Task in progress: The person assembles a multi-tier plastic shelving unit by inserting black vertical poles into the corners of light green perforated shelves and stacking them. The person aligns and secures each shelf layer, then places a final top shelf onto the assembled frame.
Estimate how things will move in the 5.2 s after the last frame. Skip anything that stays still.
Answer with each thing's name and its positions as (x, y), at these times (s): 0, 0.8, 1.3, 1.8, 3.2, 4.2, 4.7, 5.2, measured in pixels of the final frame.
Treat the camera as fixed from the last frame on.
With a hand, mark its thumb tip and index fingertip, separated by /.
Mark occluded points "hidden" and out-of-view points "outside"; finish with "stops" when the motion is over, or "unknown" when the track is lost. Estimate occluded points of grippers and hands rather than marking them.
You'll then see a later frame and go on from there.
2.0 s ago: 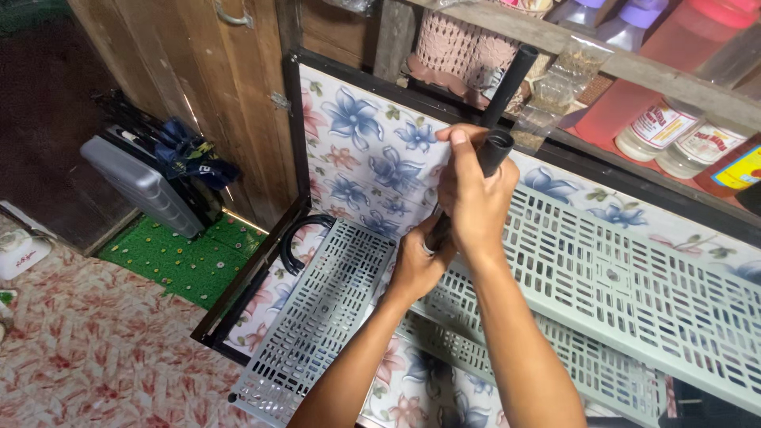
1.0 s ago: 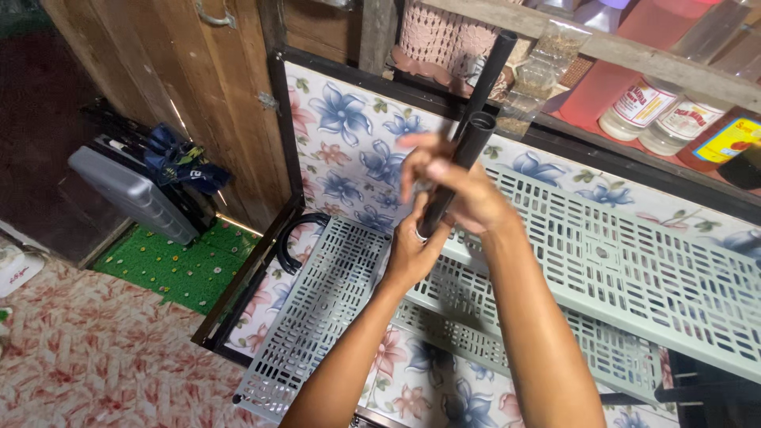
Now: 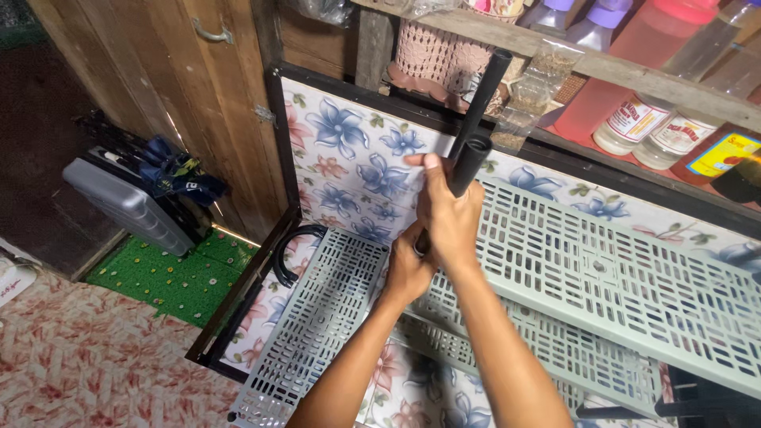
right hand: (426, 162)/(408, 165) (424, 173)/(408, 171) (416, 187)/(383, 182) (427, 182)/(395, 164) (426, 154)/(408, 156) (425, 178)/(390, 173) (420, 165)/(401, 171) (432, 157)/(420, 175)

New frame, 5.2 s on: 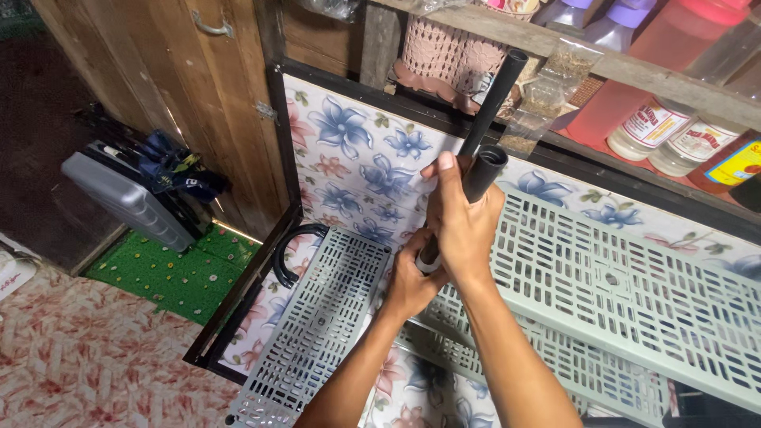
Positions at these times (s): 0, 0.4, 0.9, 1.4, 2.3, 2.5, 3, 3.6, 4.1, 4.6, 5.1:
black plastic pole: (233, 321) (233, 321) (233, 321) (233, 321) (233, 321) (233, 321) (233, 321) (226, 319) (213, 303) (356, 291) (572, 316)
left hand: (457, 265)/(447, 238) (459, 268)/(448, 242) (458, 268)/(443, 240) (454, 273)/(441, 240) (367, 324)/(352, 286) (302, 346)/(277, 322) (257, 360)/(228, 356) (248, 363)/(218, 366) (231, 345)/(203, 344) (352, 333)/(310, 279) (511, 366)/(499, 293)
right hand: (444, 165)/(430, 183) (440, 175)/(419, 181) (434, 183)/(407, 178) (425, 197)/(421, 198) (352, 328)/(359, 296) (313, 320)/(313, 302) (285, 301)/(283, 295) (271, 292)/(270, 282) (270, 288)/(273, 269) (444, 348)/(491, 319) (566, 369)/(655, 354)

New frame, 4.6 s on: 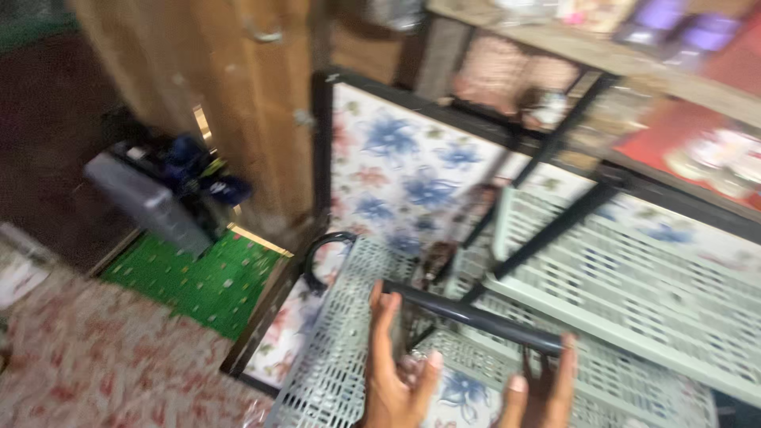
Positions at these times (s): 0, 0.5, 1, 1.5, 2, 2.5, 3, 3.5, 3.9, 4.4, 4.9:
black plastic pole: (473, 317) (712, 353) outside outside outside outside outside outside outside outside outside
left hand: (437, 355)/(392, 297) (604, 393)/(596, 319) outside outside outside outside outside outside outside outside outside
right hand: (521, 370)/(572, 342) (653, 395)/(747, 383) outside outside outside outside outside outside outside outside outside

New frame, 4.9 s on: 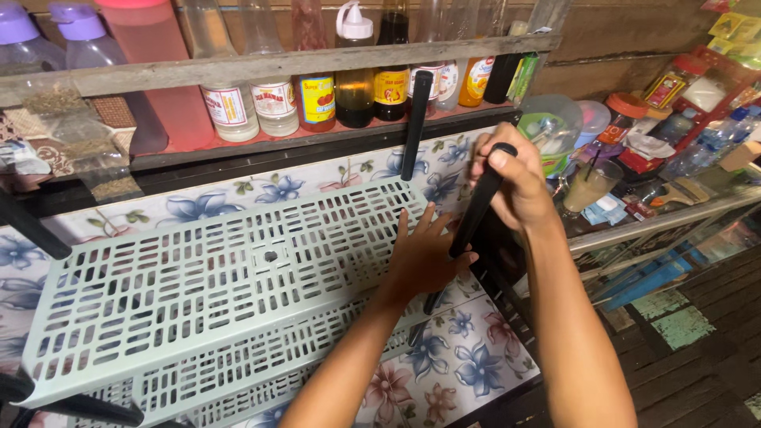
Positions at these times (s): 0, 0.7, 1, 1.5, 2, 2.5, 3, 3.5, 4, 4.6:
left hand: (474, 261)/(464, 244) (473, 258)/(456, 221) (470, 256)/(449, 231) stops
right hand: (494, 155)/(485, 155) (475, 140)/(463, 140) (474, 141)/(454, 126) (471, 142)/(464, 125) (474, 172)/(436, 147) (469, 156)/(454, 153) (465, 154)/(438, 145) (476, 144)/(457, 133) (476, 146)/(461, 148) (457, 161)/(436, 160)

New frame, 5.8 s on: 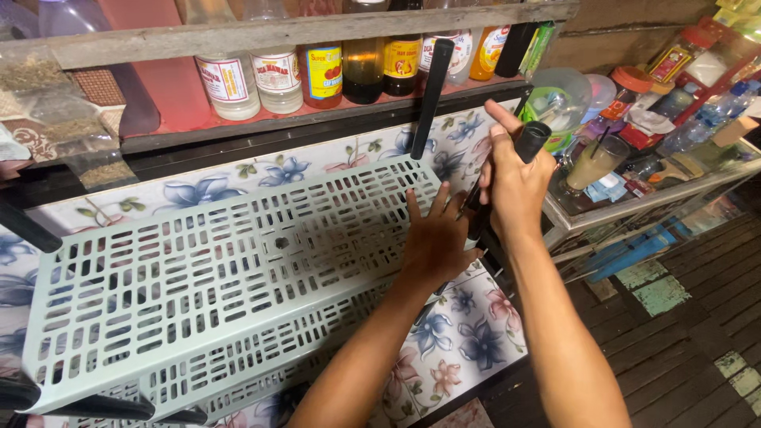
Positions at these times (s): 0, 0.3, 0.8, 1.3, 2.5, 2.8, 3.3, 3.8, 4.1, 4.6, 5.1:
right hand: (494, 132)/(490, 110) (496, 143)/(469, 117) (492, 131)/(484, 117) (485, 144)/(453, 125) (515, 155)/(473, 108) (486, 151)/(462, 144) (514, 137)/(476, 104) (503, 119)/(487, 122) (501, 141)/(467, 142) (506, 134)/(481, 128) (493, 147)/(476, 137)

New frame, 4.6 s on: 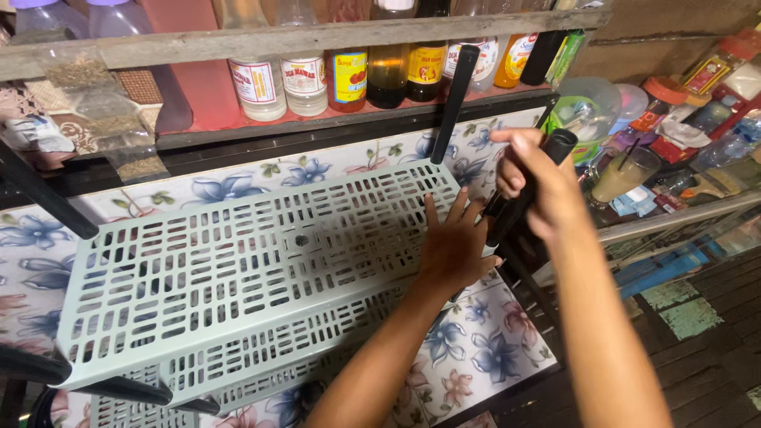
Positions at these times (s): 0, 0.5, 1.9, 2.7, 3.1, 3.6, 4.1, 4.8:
black plastic pole: (527, 191) (523, 192) (523, 196) (533, 213) stops
left hand: (498, 265)/(485, 223) (495, 264)/(480, 226) (492, 267)/(482, 221) (391, 261)/(386, 228) (239, 302)/(226, 258) (177, 270)/(157, 243) (165, 233)/(137, 215) (88, 146)/(27, 101)
right hand: (525, 139)/(499, 133) (511, 153)/(494, 141) (518, 136)/(500, 137) (399, 256)/(424, 214) (399, 273)/(382, 245) (425, 220)/(411, 207) (406, 179)/(405, 169) (436, 86)/(442, 77)

